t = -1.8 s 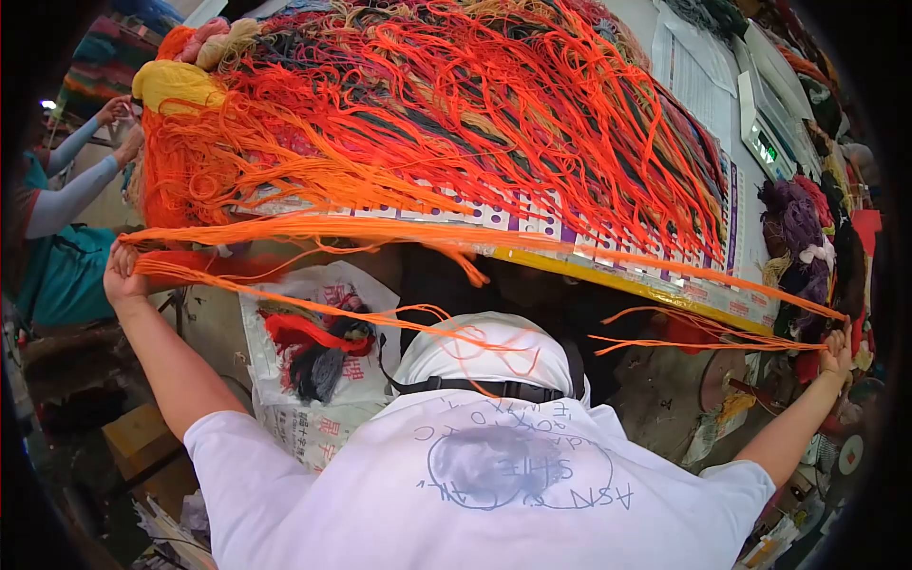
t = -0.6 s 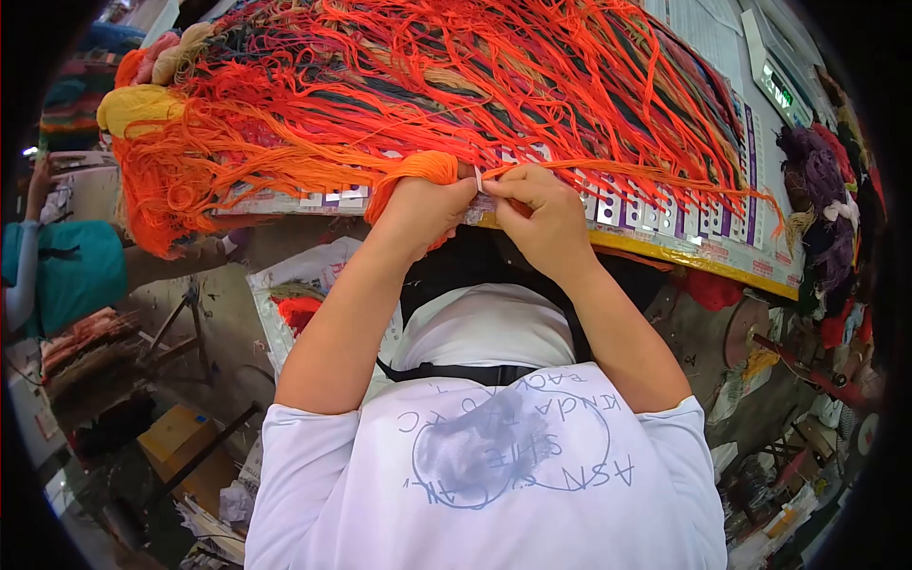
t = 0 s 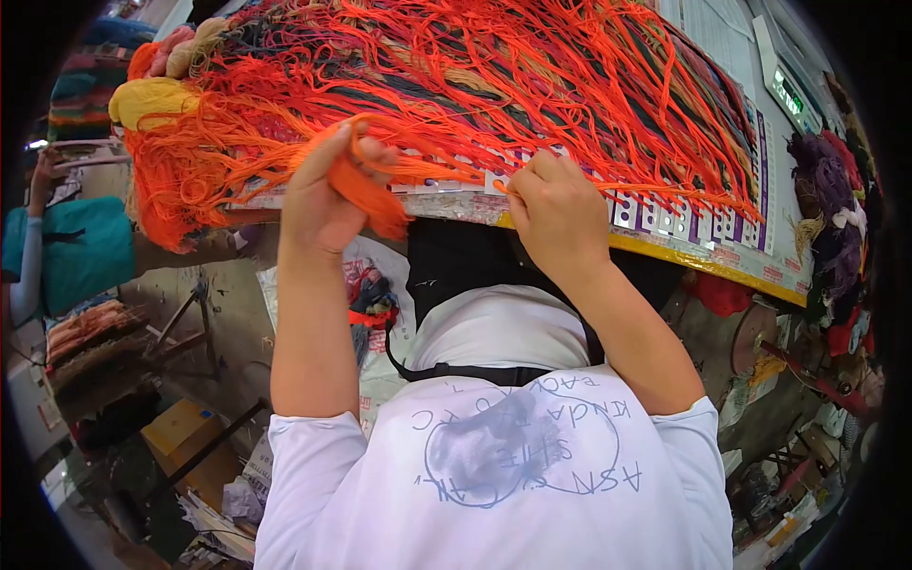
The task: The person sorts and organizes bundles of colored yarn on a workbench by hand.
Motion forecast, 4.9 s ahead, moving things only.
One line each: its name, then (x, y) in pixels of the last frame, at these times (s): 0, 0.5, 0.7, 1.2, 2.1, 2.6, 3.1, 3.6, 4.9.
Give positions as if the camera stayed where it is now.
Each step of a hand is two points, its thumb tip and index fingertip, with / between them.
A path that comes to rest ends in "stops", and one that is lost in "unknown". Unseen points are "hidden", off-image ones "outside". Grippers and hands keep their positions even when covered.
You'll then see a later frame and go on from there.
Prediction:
large orange yarn bundle: (356, 178) (350, 151) (238, 184) (371, 226) (412, 250) (409, 254) (406, 246) (411, 243) (231, 259)
thin bunch of orange yarn strands: (477, 174) (458, 163) (359, 141) (397, 151) hidden hidden hidden hidden hidden
left hand: (338, 135)/(356, 125) (384, 123)/(373, 140) (203, 107)/(197, 123) (398, 199)/(450, 188) (441, 233)/(490, 223) (440, 219)/(487, 210) (430, 211)/(489, 199) (435, 206)/(489, 196) (154, 237)/(154, 244)
right hand: (524, 189)/(528, 189) (526, 178)/(529, 165) (525, 176)/(528, 165) (544, 267)/(546, 234) (510, 260)/(491, 268) (485, 266)/(470, 250) (482, 262)/(473, 253) (468, 274)/(476, 275) (859, 331)/(859, 306)

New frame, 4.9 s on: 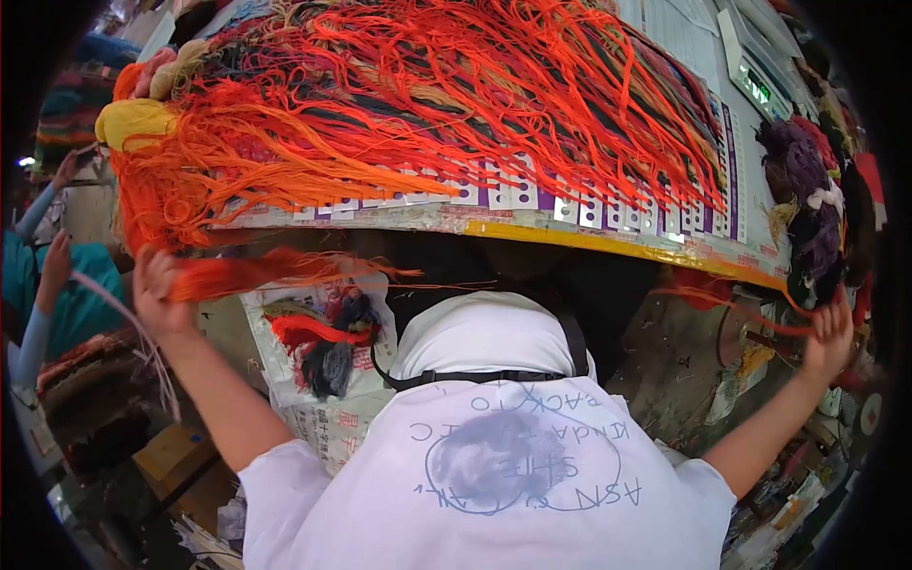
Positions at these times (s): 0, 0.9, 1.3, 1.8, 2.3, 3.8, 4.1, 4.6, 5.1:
large orange yarn bundle: (214, 276) (444, 187) (344, 196) (444, 173) (214, 199) (372, 211) (370, 210) (375, 208) (367, 213)
thin bunch of orange yarn strands: (781, 325) (565, 183) (469, 186) (503, 184) (354, 167) hidden hidden hidden hidden
left hand: (140, 255)/(140, 262) (504, 199)/(500, 208) (328, 146)/(340, 150) (507, 198)/(497, 189) (177, 126)/(181, 121) (439, 233)/(434, 145) (443, 221)/(429, 145) (445, 216)/(435, 146) (438, 232)/(432, 154)
right hand: (844, 305)/(842, 281) (523, 214)/(517, 202) (527, 212)/(526, 205) (514, 192)/(521, 185) (517, 198)/(522, 188) (471, 250)/(466, 254) (470, 248)/(463, 257) (473, 246)/(465, 248) (460, 259)/(459, 261)

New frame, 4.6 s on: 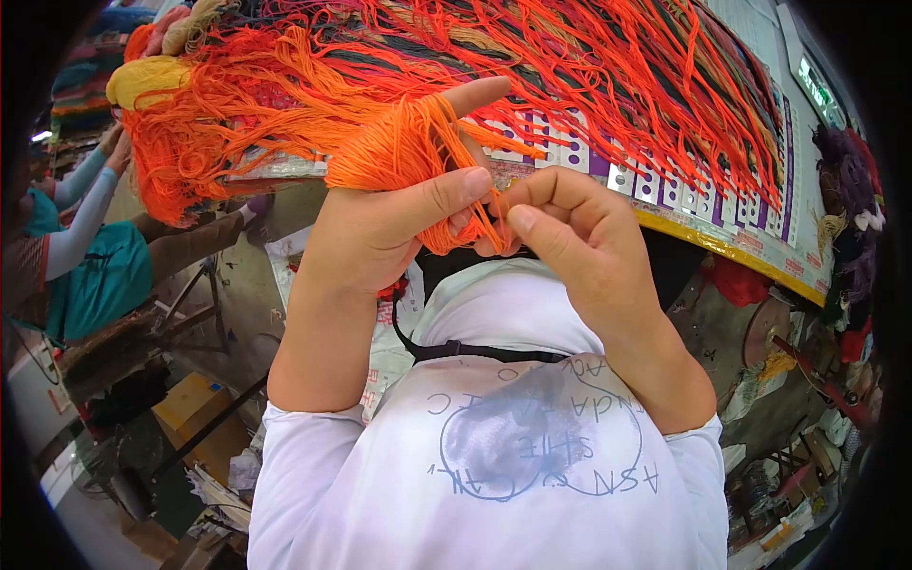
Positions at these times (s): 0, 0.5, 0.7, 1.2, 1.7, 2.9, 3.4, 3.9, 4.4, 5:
large orange yarn bundle: (402, 157) (391, 162) (387, 164) (384, 165) (400, 167) (286, 213) (199, 235) (453, 153) (498, 141) (441, 127)
thin bunch of orange yarn strands: hidden hidden hidden hidden hidden (643, 241) (780, 321) (689, 236) (598, 151) (538, 135)
left hand: (489, 171)/(479, 88) (479, 190)/(475, 96) (471, 199)/(472, 101) (466, 196)/(474, 104) (433, 136)/(482, 107) (286, 300)/(325, 269) (130, 226)/(127, 220) (560, 177)/(562, 168) (578, 162)/(574, 169) (439, 79)/(460, 78)
right hand: (520, 210)/(509, 212) (503, 225)/(502, 227) (501, 226)/(502, 230) (512, 221)/(502, 223) (488, 213)/(487, 183) (725, 296)/(717, 289) unknown

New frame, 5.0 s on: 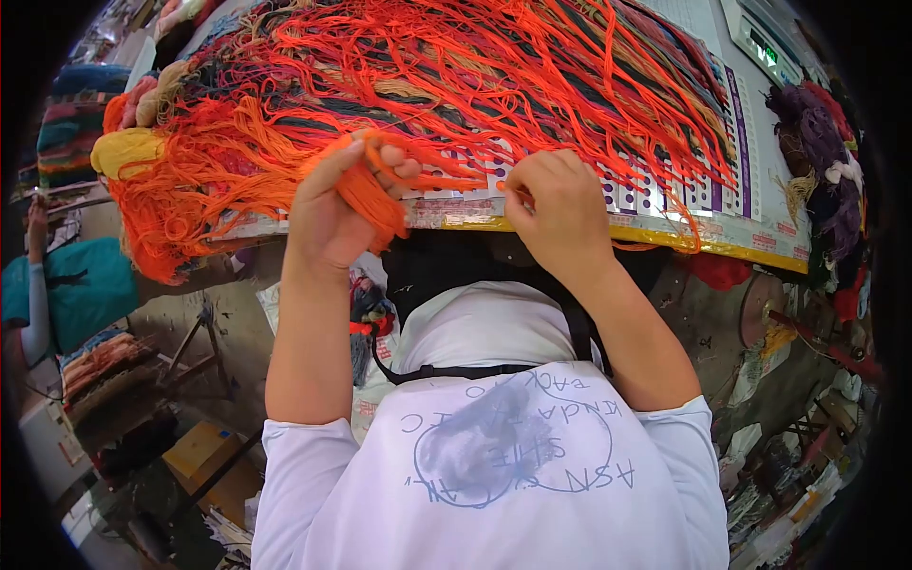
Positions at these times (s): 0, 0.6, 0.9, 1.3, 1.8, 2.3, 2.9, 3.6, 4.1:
large orange yarn bundle: (361, 185) (303, 196) (251, 195) (174, 210) (475, 256) (474, 248) (450, 238) (450, 229) (440, 230)
thin bunch of orange yarn strands: (449, 174) (403, 168) (351, 138) hidden hidden hidden hidden hidden hidden
left hand: (352, 144)/(371, 139) (291, 140)/(285, 141) (204, 112)/(203, 117) (185, 163)/(191, 148) (523, 255)/(564, 233) (521, 241)/(547, 204) (520, 254)/(519, 206) (493, 238)/(506, 199) (481, 235)/(497, 197)
right hand: (517, 184)/(522, 181) (527, 190)/(524, 170) (514, 191)/(524, 176) (507, 197)/(513, 174) (522, 287)/(516, 273) (548, 260)/(529, 264) (524, 268)/(511, 269) (531, 253)/(512, 259) (531, 263)/(505, 261)

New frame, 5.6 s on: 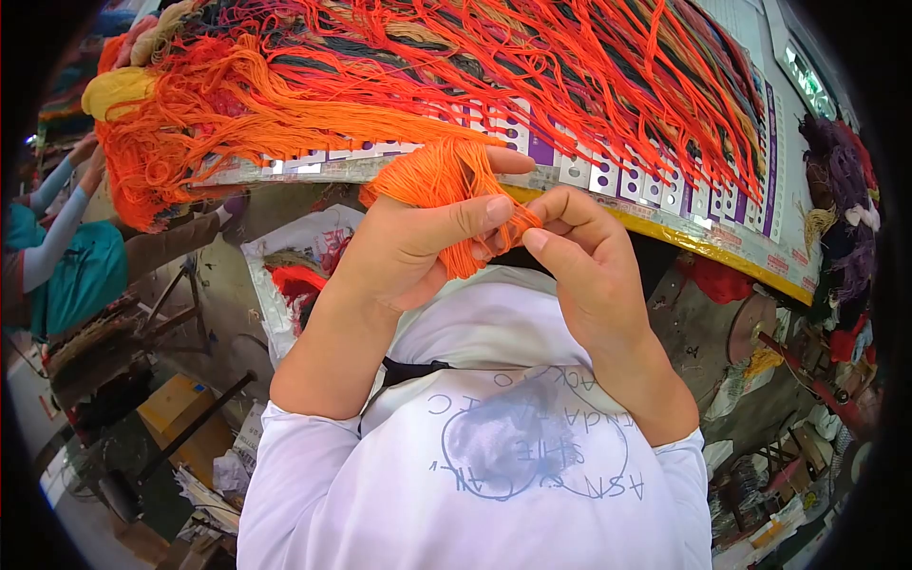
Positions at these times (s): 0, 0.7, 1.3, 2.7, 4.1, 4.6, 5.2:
large orange yarn bundle: (439, 188) (439, 203) (438, 212) (184, 222) (417, 138) (522, 123) (219, 126)
thin bunch of orange yarn strands: hidden hidden hidden (751, 372) (556, 153) (597, 158) (404, 107)
left hand: (504, 204)/(523, 169) (399, 124)/(502, 140) (416, 139)/(526, 161) (110, 213)/(108, 216) (419, 61)/(425, 64) (596, 172)/(584, 151) (176, 43)/(177, 40)
right hand: (527, 235)/(525, 226) (533, 223)/(530, 203) (491, 234)/(488, 229) (853, 391)/(855, 374) (598, 199)/(605, 186) (609, 172)/(619, 163) (597, 178)/(609, 172)

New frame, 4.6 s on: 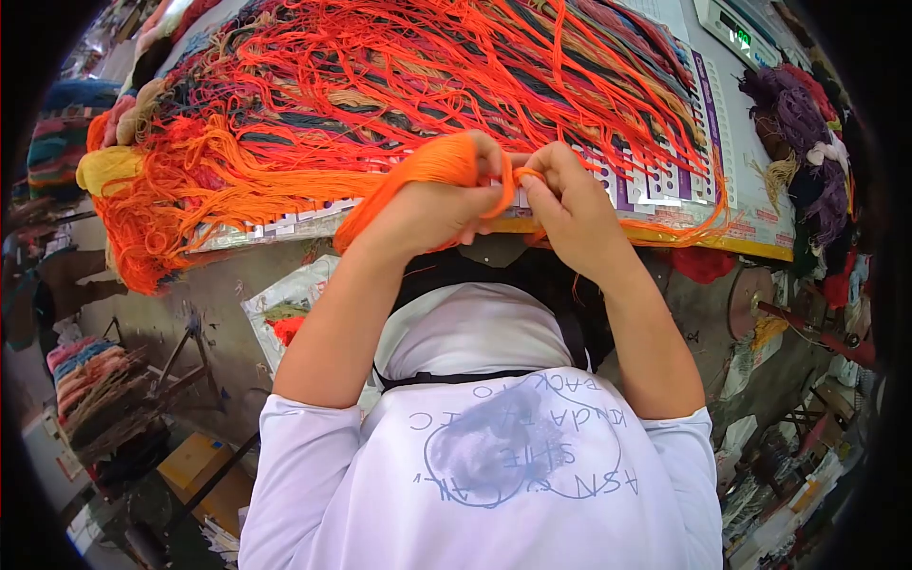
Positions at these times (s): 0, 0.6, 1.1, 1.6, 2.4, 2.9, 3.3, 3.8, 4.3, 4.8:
large orange yarn bundle: (435, 165) (205, 202) (412, 240) (386, 228) (373, 232) (374, 230) (382, 232) (382, 236) (376, 229) (385, 244)
thin bunch of orange yarn strands: (510, 178) (355, 164) hidden hidden hidden hidden hidden hidden hidden hidden
left hand: (508, 191)/(492, 176) (157, 134)/(158, 131) (437, 209)/(495, 197) (443, 235)/(466, 190) (435, 259)/(446, 194) (418, 252)/(440, 194) (408, 215)/(438, 181) (383, 197)/(438, 170) (405, 229)/(434, 185) (402, 214)/(452, 185)
right hand: (526, 187)/(536, 176) (521, 194)/(532, 186) (478, 256)/(474, 259) (481, 261)/(480, 253) (469, 263)/(464, 259) (450, 263)/(450, 264) (480, 226)/(476, 219) (438, 265)/(440, 263) (473, 241)/(460, 243) (430, 266)/(433, 263)

